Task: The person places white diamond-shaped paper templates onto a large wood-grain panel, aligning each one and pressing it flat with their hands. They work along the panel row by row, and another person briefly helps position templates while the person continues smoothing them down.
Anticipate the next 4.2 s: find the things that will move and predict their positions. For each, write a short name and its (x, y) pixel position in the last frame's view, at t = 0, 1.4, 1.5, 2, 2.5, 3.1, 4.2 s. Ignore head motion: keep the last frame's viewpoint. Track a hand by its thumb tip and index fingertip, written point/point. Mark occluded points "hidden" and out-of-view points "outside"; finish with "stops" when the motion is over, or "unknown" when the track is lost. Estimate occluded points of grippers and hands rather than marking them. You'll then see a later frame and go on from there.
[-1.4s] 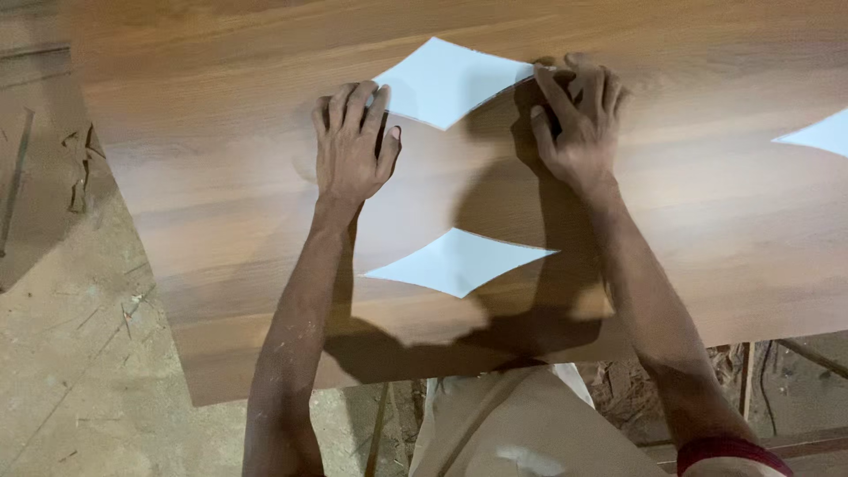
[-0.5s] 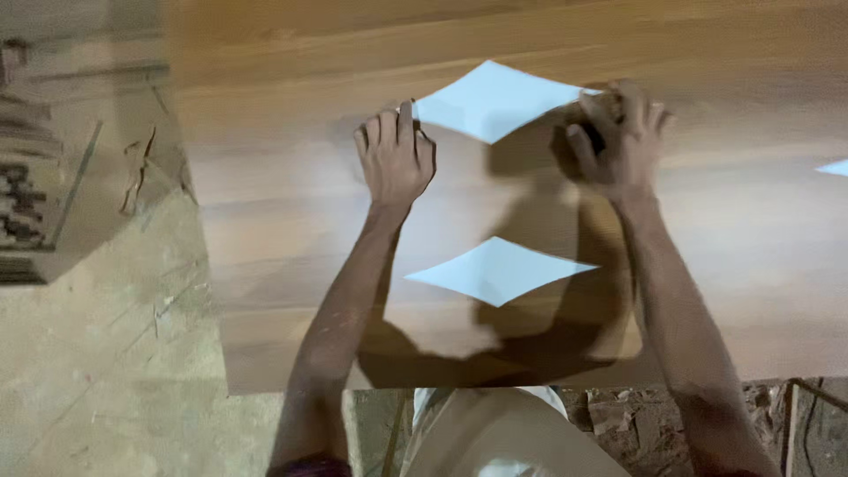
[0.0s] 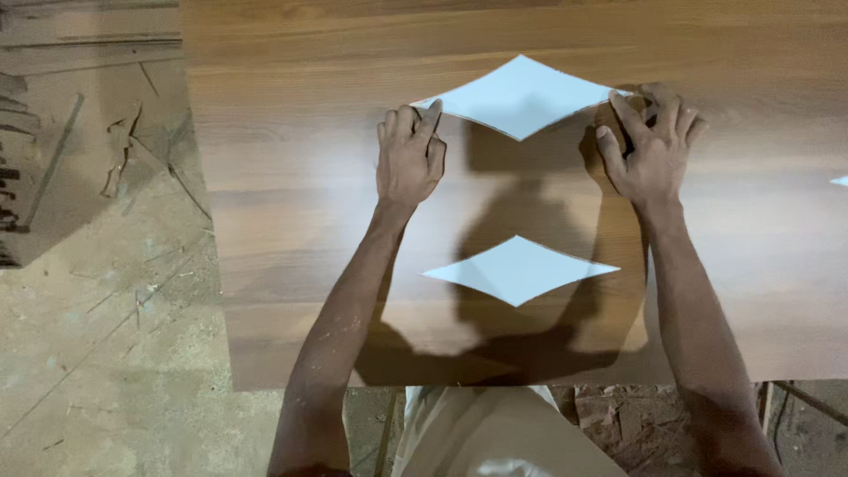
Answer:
white diamond-shaped template: (521, 98) (515, 93) (515, 93) (511, 95) (506, 92) (505, 91) (515, 92)
left hand: (434, 138)/(437, 103) (420, 133)/(418, 99) (421, 133)/(419, 99) (414, 133)/(415, 101) (411, 129)/(412, 97) (405, 130)/(411, 98) (420, 133)/(425, 101)
right hand: (603, 132)/(614, 106) (597, 138)/(613, 109) (597, 137)/(612, 106) (597, 134)/(608, 105) (603, 126)/(617, 93) (599, 124)/(608, 99) (584, 136)/(602, 107)

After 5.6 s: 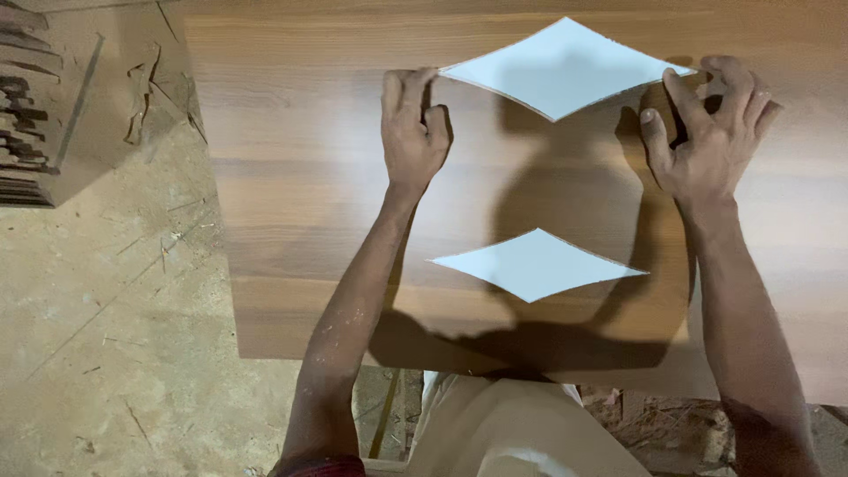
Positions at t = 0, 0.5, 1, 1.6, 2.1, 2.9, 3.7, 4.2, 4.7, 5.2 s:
white diamond-shaped template: (562, 70) (558, 62) (554, 53) (556, 62) (560, 69) (561, 75) (558, 74) (557, 72) (555, 59) (624, 55)
left hand: (427, 107)/(434, 68) (459, 108)/(463, 67) (449, 100)/(454, 53) (449, 108)/(457, 65) (451, 116)/(462, 72) (452, 124)/(461, 80) (452, 121)/(461, 77) (448, 120)/(456, 74) (453, 110)/(455, 65) (728, 4)/outside
right hand: (661, 127)/(672, 93) (651, 125)/(673, 91) (643, 114)/(669, 85) (645, 114)/(666, 84) (661, 115)/(689, 76) (713, 102)/(717, 82) (697, 87)/(706, 70) (703, 85)/(705, 66) (756, 43)/(752, 31) unknown

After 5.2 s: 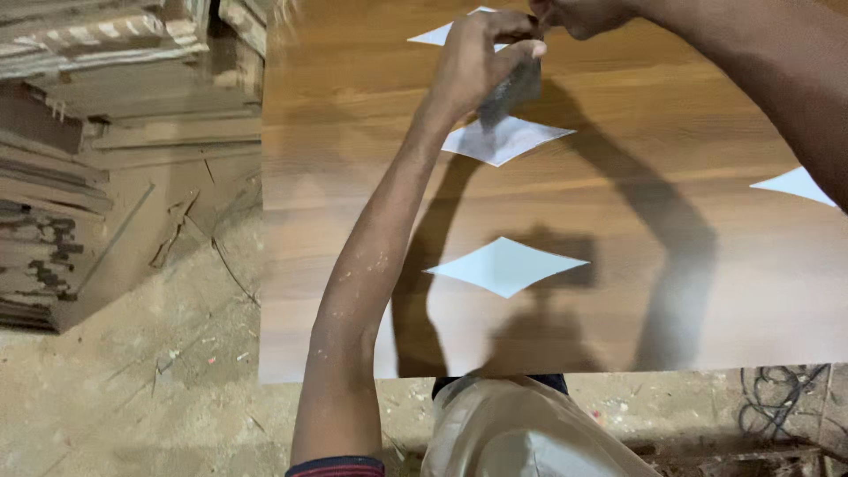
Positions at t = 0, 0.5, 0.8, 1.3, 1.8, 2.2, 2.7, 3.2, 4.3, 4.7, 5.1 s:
white diamond-shaped template: (511, 77) (584, 126) (603, 144) (624, 211) (586, 278) (582, 219) (572, 189) (528, 125) (499, 126) stops
left hand: (540, 46)/(533, 26) outside/(557, 13) (558, 0)/(558, 17) (502, 124)/(546, 42) (516, 206)/(600, 154) (506, 193)/(538, 144) (493, 174)/(513, 132) (420, 153)/(418, 139) (442, 177)/(444, 158) stops

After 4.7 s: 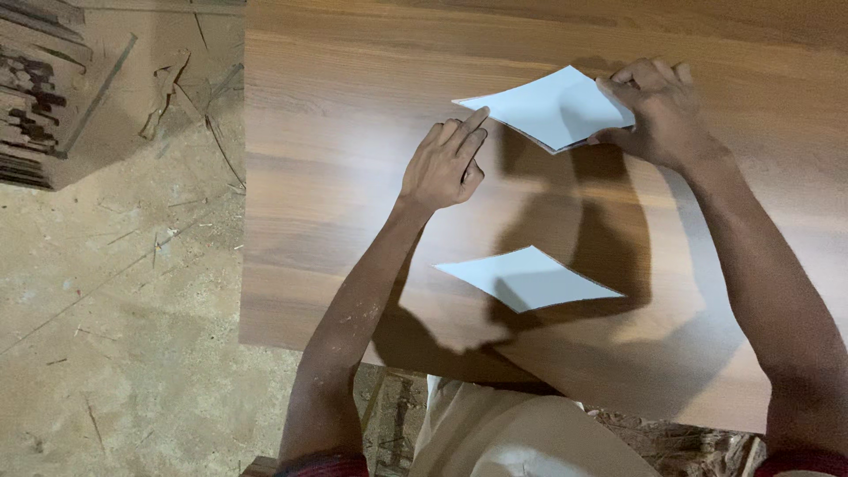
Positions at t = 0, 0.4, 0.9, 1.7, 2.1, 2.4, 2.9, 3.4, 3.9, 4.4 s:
right hand: (596, 146)/(600, 90) (598, 149)/(602, 89) (599, 149)/(602, 89) (606, 162)/(628, 134) (577, 128)/(606, 90) (561, 114)/(586, 90) (603, 169)/(633, 136) (602, 169)/(640, 130) (602, 166)/(638, 132) (603, 169)/(630, 135)

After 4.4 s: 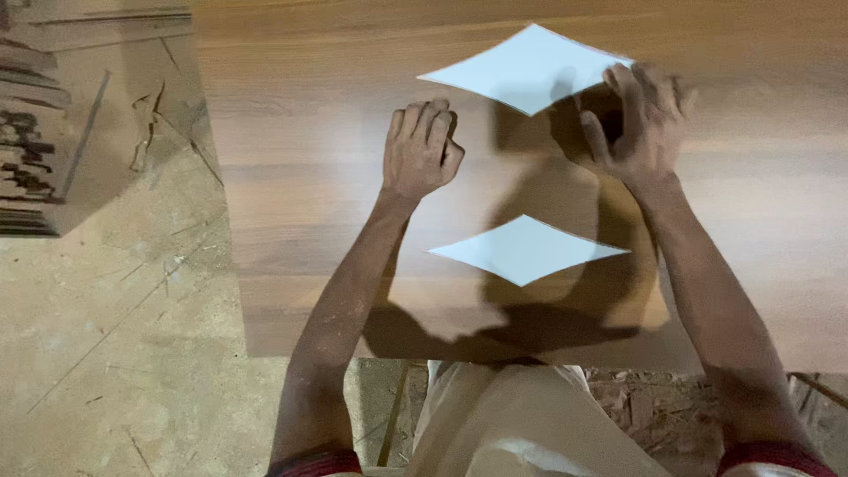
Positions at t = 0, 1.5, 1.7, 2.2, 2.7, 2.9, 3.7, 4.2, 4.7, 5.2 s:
left hand: (445, 138)/(448, 118) (448, 139)/(447, 137) (450, 138)/(449, 135) (451, 137)/(452, 131) (450, 132)/(447, 121) (440, 121)/(437, 116) (447, 127)/(449, 122) stops
right hand: (591, 117)/(614, 75) (591, 125)/(640, 73) (590, 124)/(642, 71) (590, 124)/(644, 76) (590, 125)/(637, 76) (595, 126)/(642, 84) (591, 125)/(639, 73) (574, 140)/(638, 71) (570, 146)/(637, 74) (612, 123)/(665, 89)

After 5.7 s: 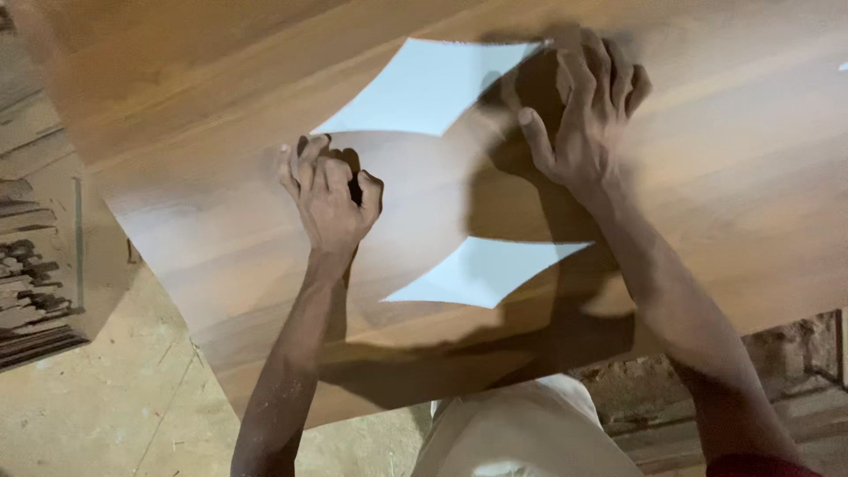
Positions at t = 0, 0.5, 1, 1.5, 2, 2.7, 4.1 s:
left hand: (358, 170)/(349, 172) (359, 169)/(349, 174) (362, 160)/(347, 162) (356, 172)/(332, 174) (356, 166)/(333, 164) (357, 173)/(342, 185) (733, 459)/(757, 380)
right hand: (525, 109)/(568, 51) (515, 105)/(553, 45) (493, 141)/(506, 89) (492, 143)/(508, 101) (486, 146)/(506, 108) (493, 169)/(516, 141) outside

